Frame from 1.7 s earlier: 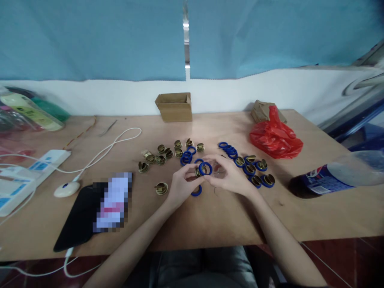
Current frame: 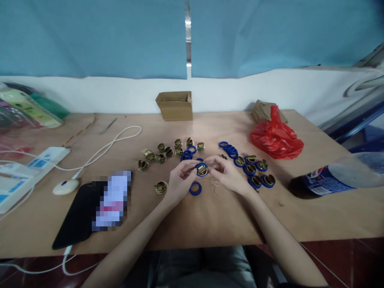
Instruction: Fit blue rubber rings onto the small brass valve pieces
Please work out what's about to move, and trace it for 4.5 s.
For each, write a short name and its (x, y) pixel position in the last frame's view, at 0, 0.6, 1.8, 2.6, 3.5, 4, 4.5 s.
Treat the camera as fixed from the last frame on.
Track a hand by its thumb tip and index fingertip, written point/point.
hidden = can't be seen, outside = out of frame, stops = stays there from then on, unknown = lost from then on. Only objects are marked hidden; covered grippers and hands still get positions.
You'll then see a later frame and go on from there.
right hand: (207, 170)/(204, 164) (207, 167)/(203, 165) (209, 165)/(205, 161) (208, 164)/(204, 164) (224, 160)/(223, 161) (222, 173)/(220, 172) (221, 168)/(221, 170)

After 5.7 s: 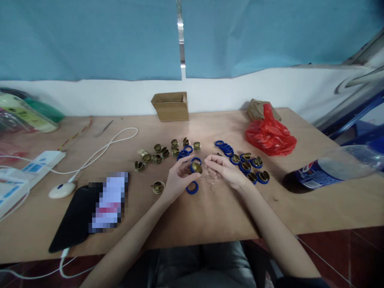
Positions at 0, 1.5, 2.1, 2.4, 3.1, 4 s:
left hand: (201, 174)/(194, 157) (199, 174)/(195, 161) (190, 165)/(194, 160) (190, 166)/(194, 161) (191, 170)/(195, 165) (189, 166)/(191, 163)
right hand: (204, 161)/(208, 168) (199, 170)/(200, 172) (196, 172)/(192, 170) (196, 173)/(191, 171) (200, 173)/(193, 170) (194, 171)/(195, 167)

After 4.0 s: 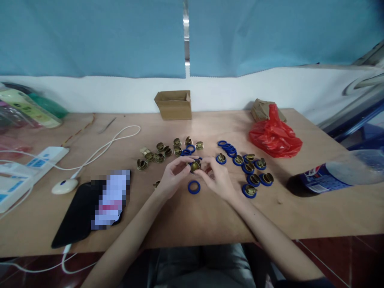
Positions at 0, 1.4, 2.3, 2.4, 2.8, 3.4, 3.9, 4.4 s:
small brass valve piece: (196, 166) (199, 163) (198, 167) (198, 169) (234, 154) (231, 160) (234, 165) (234, 165)
blue rubber ring: (196, 163) (199, 163) (198, 167) (198, 170) (233, 154) (229, 165) (234, 166) (234, 166)
left hand: (192, 166)/(194, 163) (197, 167)/(196, 159) (199, 172)/(199, 167) (200, 174)/(198, 168) (199, 169)/(199, 166) (197, 170)/(200, 172) (189, 166)/(190, 153) (189, 167)/(191, 156)
right hand: (196, 171)/(198, 167) (203, 162)/(205, 167) (200, 163)/(201, 164) (198, 165)/(201, 167) (229, 154)/(232, 158) (232, 160)/(228, 156) (202, 171)/(195, 164) (204, 166)/(200, 165)

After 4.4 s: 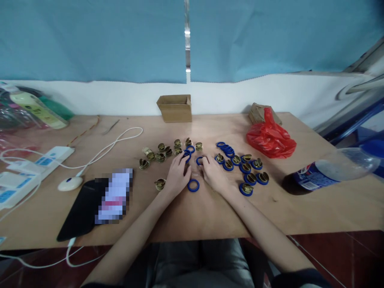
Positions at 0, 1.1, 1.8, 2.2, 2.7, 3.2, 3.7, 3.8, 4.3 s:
small brass valve piece: (199, 146) (201, 147) (198, 159) (199, 158) (201, 161) (200, 160) (201, 160) (202, 160) (199, 161)
blue rubber ring: (200, 161) (214, 150) (198, 158) (198, 157) (201, 160) (200, 159) (201, 160) (202, 160) (199, 161)
left hand: (189, 166)/(191, 156) (200, 151)/(202, 148) (198, 166)/(197, 154) (198, 164)/(198, 150) (197, 160)/(198, 152) (197, 159)/(199, 155) (199, 163)/(200, 155) (202, 166)/(200, 155) (200, 168)/(199, 154)
right hand: (203, 165)/(199, 165) (213, 154)/(211, 151) (199, 166)/(196, 153) (200, 165)/(195, 152) (208, 156)/(204, 153) (206, 159)/(202, 161) (207, 159)/(204, 163) (208, 158)/(204, 163) (205, 161)/(202, 164)

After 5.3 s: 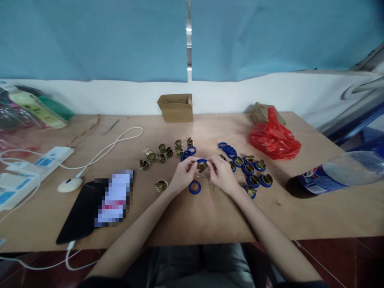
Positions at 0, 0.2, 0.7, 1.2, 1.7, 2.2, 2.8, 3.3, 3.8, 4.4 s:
small brass valve piece: (202, 166) (200, 163) (200, 161) (202, 159) (203, 162) (196, 161) stops
blue rubber ring: (202, 162) (200, 161) (201, 161) (202, 159) (203, 161) (196, 160) (192, 156) (191, 156) (191, 156) (193, 159)
left hand: (199, 162)/(202, 161) (198, 161)/(201, 159) (197, 160)/(199, 157) (201, 163)/(201, 155) (199, 160)/(199, 159) (201, 161)/(197, 159) (197, 159)/(194, 154) stops
right hand: (208, 162)/(205, 164) (207, 160)/(206, 162) (206, 164)/(207, 166) (208, 161)/(209, 165) (208, 160)/(208, 164) (205, 163)/(203, 164) (198, 172)/(204, 172) (198, 174)/(205, 170) (200, 173)/(202, 171) (202, 164)/(204, 164)

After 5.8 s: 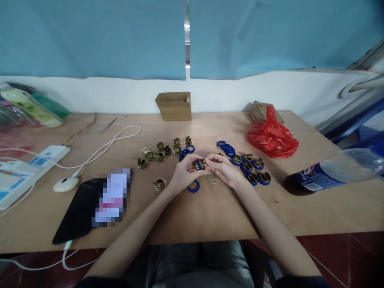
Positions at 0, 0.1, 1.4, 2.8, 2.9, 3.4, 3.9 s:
left hand: (207, 173)/(200, 160) (207, 173)/(200, 160) (206, 171)/(199, 157) (194, 157)/(197, 156) (195, 159)/(197, 156) (196, 162)/(196, 158) (197, 163)/(198, 161)
right hand: (206, 162)/(207, 161) (205, 163)/(207, 162) (202, 165)/(205, 168) (197, 171)/(196, 172) stops

